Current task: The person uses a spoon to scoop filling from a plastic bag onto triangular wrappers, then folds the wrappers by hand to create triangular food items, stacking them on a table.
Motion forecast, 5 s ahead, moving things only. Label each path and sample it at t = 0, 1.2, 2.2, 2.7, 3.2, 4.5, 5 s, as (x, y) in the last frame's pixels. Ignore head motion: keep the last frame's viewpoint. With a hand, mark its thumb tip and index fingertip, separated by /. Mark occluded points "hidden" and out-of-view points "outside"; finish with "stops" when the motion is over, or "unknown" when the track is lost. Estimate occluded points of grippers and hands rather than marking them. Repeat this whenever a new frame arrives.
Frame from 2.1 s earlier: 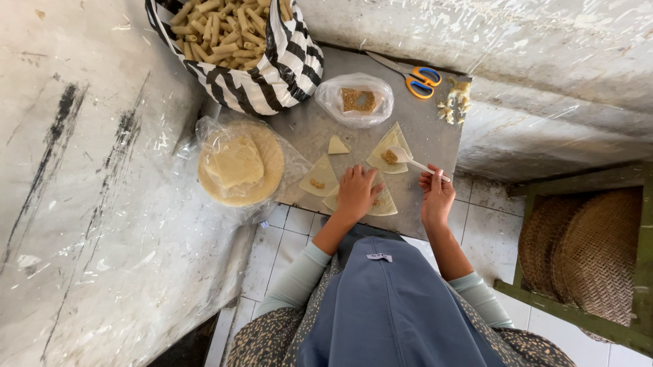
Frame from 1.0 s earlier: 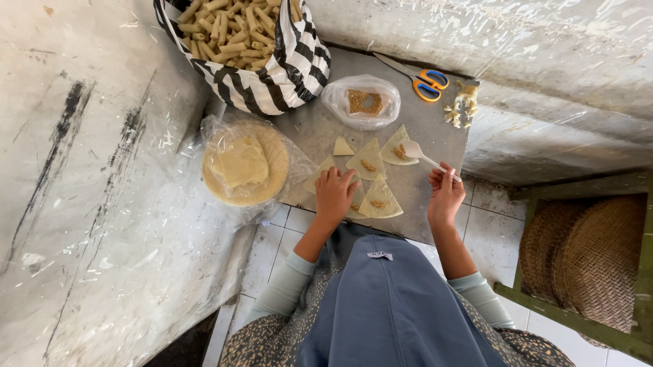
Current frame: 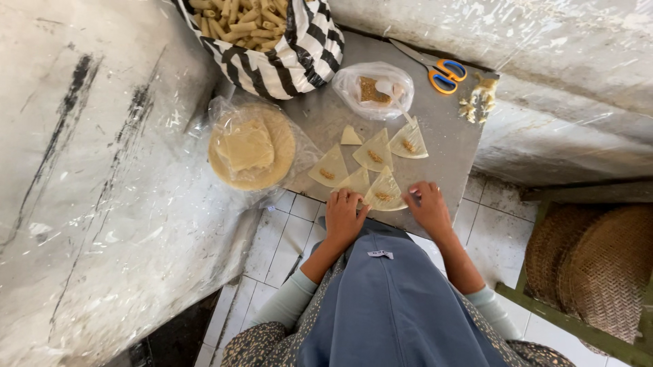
triangular wrapper with filling: (385, 194) (385, 194) (385, 194) (385, 194) (405, 207) (411, 203) (405, 197)
small wrapper scrap: (350, 137) (394, 188) (305, 136) (305, 126) stops
small wrapper scrap: hidden (400, 191) (424, 191) (403, 204) (396, 206) hidden hidden
left hand: (368, 206)/(360, 200) (401, 188)/(393, 182) (337, 147)/(327, 137) (400, 211)/(393, 206) (390, 214)/(377, 202) (394, 219)/(396, 210) (392, 205)/(391, 203)
right hand: (406, 194)/(413, 188) (405, 197)/(415, 169) (430, 192)/(423, 186) (410, 204)/(414, 198) (405, 207)/(409, 201) (406, 211)/(414, 203) (401, 208)/(402, 203)

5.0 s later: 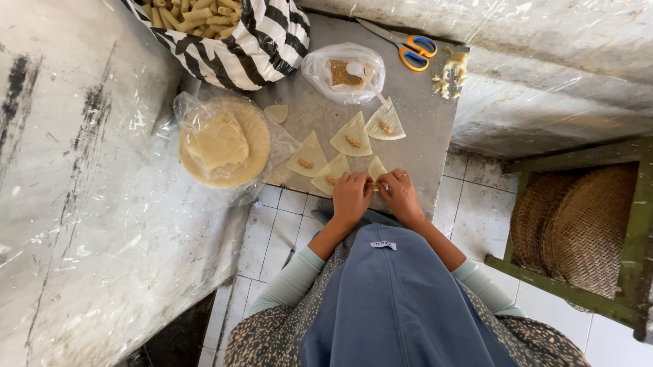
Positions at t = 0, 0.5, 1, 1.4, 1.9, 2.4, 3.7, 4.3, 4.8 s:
triangular wrapper with filling: (377, 173) (377, 173) (376, 170) (373, 173) (365, 163) hidden hidden hidden hidden
left hand: (371, 185)/(370, 183) (374, 183)/(370, 181) (375, 182)/(370, 181) (370, 175)/(361, 163) (308, 178)/(294, 171) (314, 184)/(304, 182) (322, 174)/(321, 171) (323, 171)/(321, 168) (326, 181)/(320, 176)
right hand: (382, 187)/(382, 182) (385, 182)/(389, 177) (386, 181)/(385, 177) (391, 193)/(382, 176) (378, 173)/(376, 152) (245, 16)/outside (334, 179)/(338, 174) (337, 176)/(337, 173) (338, 182)/(341, 178)

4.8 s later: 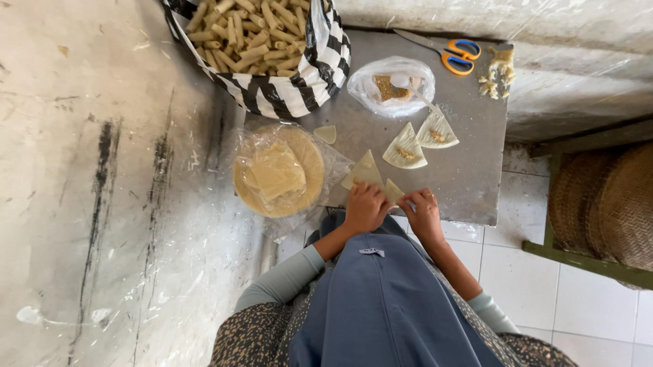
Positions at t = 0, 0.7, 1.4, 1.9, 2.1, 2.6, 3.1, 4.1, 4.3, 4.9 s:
triangular wrapper with filling: (393, 195) (386, 183) hidden hidden hidden hidden hidden hidden hidden hidden
small wrapper scrap: (325, 134) (325, 134) (325, 134) (326, 132) (351, 151) (365, 187) hidden hidden hidden hidden
left hand: (391, 204)/(385, 200) (350, 186)/(342, 180) (354, 193)/(347, 183) (355, 195)/(347, 184) (351, 192)/(345, 181) (359, 192)/(345, 181) (357, 202)/(354, 188) (361, 200)/(360, 199) (361, 200)/(360, 198) (362, 197)/(356, 194)
right hand: (401, 203)/(405, 199) (404, 189)/(390, 164) (301, 46)/(304, 38) (333, 132)/(334, 124) (361, 156)/(357, 149) (375, 201)/(374, 195) (375, 190)/(378, 176) (382, 189)/(383, 187) (374, 204)/(375, 194) (373, 192)/(372, 186)

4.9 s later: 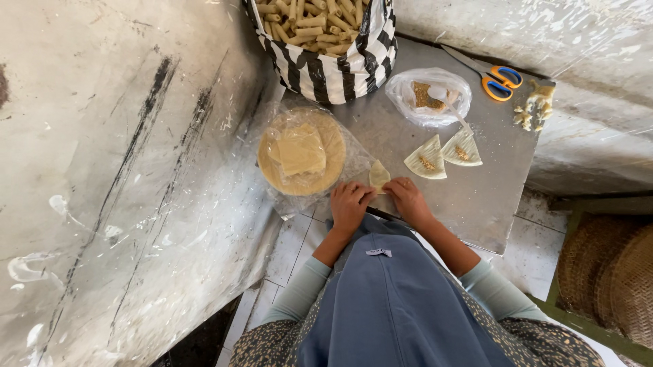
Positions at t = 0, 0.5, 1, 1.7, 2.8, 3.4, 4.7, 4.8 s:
triangular wrapper with filling: (426, 160) (426, 160) (426, 160) (426, 160) (428, 157) (427, 151) (414, 179) (414, 182)
left hand: (376, 194)/(371, 190) (375, 191)/(369, 190) (373, 192)/(367, 191) (369, 147)/(369, 134) (413, 165)/(409, 157) (415, 162)/(417, 157) (412, 186)/(405, 183) (410, 186)/(402, 179)
right hand: (387, 192)/(387, 186) (388, 192)/(388, 185) (387, 192)/(389, 186) (392, 181)/(382, 158) (435, 172)/(446, 170) (425, 165)/(428, 159) (420, 187)/(421, 183) (421, 192)/(420, 184)

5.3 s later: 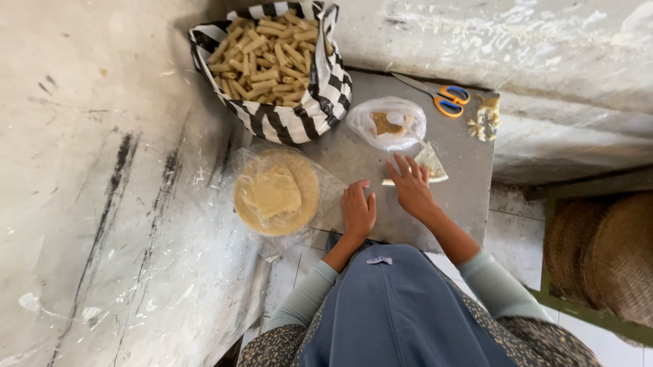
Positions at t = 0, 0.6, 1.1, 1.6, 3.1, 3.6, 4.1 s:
triangular wrapper with filling: (432, 165) (432, 165) (435, 169) (432, 159) (420, 204) (417, 189) (329, 115)
left hand: (372, 194)/(366, 182) (417, 173)/(404, 163) (424, 178)/(421, 170) (426, 170)/(424, 169) (416, 212)/(409, 205) (358, 206)/(351, 195) (270, 215)/(248, 213)
right hand: (401, 184)/(390, 162) (385, 78)/(384, 70) (448, 178)/(456, 176) (433, 177)/(440, 160) (428, 218)/(427, 212) (433, 195)/(428, 169) (333, 112)/(335, 110)

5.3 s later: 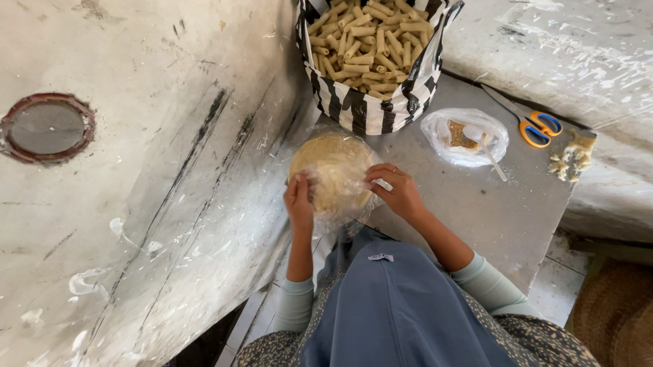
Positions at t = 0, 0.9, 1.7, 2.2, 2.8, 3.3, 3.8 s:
stack of cut wrappers: (335, 181) (335, 181) (335, 181) (320, 181) (328, 185) (381, 161) (437, 208)
left hand: (302, 176)/(312, 173) (328, 205)/(293, 187) (289, 199)/(278, 182) (288, 195)/(279, 179) (280, 194)/(275, 178) (285, 197)/(282, 184) (354, 225)/(337, 189)
right hand: (367, 186)/(367, 176) (388, 134)/(373, 126) (340, 187)/(334, 169) (324, 199)/(309, 187) (338, 188)/(328, 176) (386, 168)/(390, 155) (439, 230)/(432, 215)

